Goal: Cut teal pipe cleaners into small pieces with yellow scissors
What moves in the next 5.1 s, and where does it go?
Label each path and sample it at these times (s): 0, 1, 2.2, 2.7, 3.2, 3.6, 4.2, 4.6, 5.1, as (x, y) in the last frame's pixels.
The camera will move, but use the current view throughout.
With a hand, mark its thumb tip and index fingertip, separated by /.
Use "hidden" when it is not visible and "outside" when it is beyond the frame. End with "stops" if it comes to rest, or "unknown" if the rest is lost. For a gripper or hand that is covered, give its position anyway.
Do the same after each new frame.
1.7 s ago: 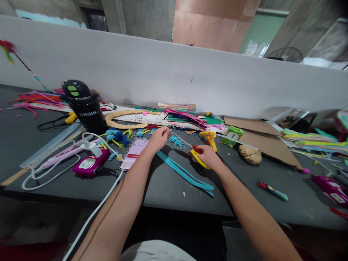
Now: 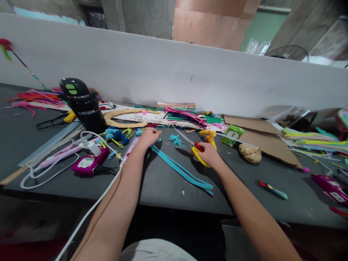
small teal pipe cleaner piece: hidden hidden (172, 140) (168, 136) (169, 130) stops
left hand: (161, 132)/(158, 139) (175, 142)/(173, 143) (172, 142)/(172, 142) (168, 136)/(169, 137) (168, 132)/(171, 132) (169, 129)/(168, 134) stops

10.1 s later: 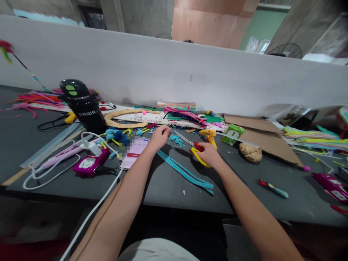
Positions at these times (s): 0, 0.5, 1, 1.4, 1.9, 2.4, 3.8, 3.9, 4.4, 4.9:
small teal pipe cleaner piece: (171, 129) (171, 129) (172, 129) (170, 129) (171, 129) (171, 130) (171, 130) (171, 130) (161, 136) hidden
left hand: (171, 129)/(169, 135) (171, 129)/(169, 134) (171, 130)/(170, 135) (170, 130)/(169, 134) (170, 131)/(169, 135) (170, 131)/(170, 135) (170, 131)/(169, 135) (170, 131)/(169, 135) (161, 136)/(160, 137) (140, 140)/(142, 141)

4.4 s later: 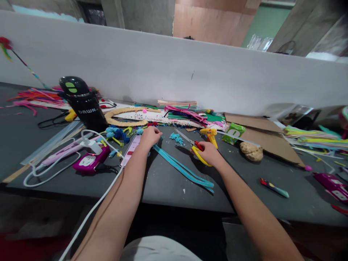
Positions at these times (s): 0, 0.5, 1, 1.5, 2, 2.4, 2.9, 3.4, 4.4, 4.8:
left hand: (162, 134)/(161, 136) (141, 138)/(142, 139) (118, 172)/(125, 162) (121, 172)/(126, 158) (131, 161)/(127, 147) (132, 164)/(127, 148) (133, 163)/(127, 143) (131, 165)/(127, 147) (131, 165)/(126, 144) (134, 164)/(128, 144)

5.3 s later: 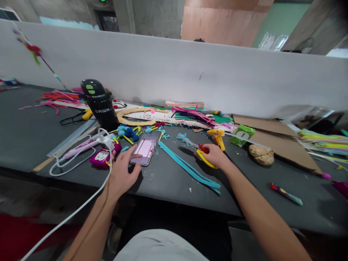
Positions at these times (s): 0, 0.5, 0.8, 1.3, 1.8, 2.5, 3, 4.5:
left hand: (139, 162)/(137, 146) (140, 160)/(141, 147) (146, 157)/(147, 145) (149, 147)/(147, 138) (150, 146)/(149, 141) (145, 144)/(143, 137) (140, 144)/(143, 140) (146, 153)/(142, 141)

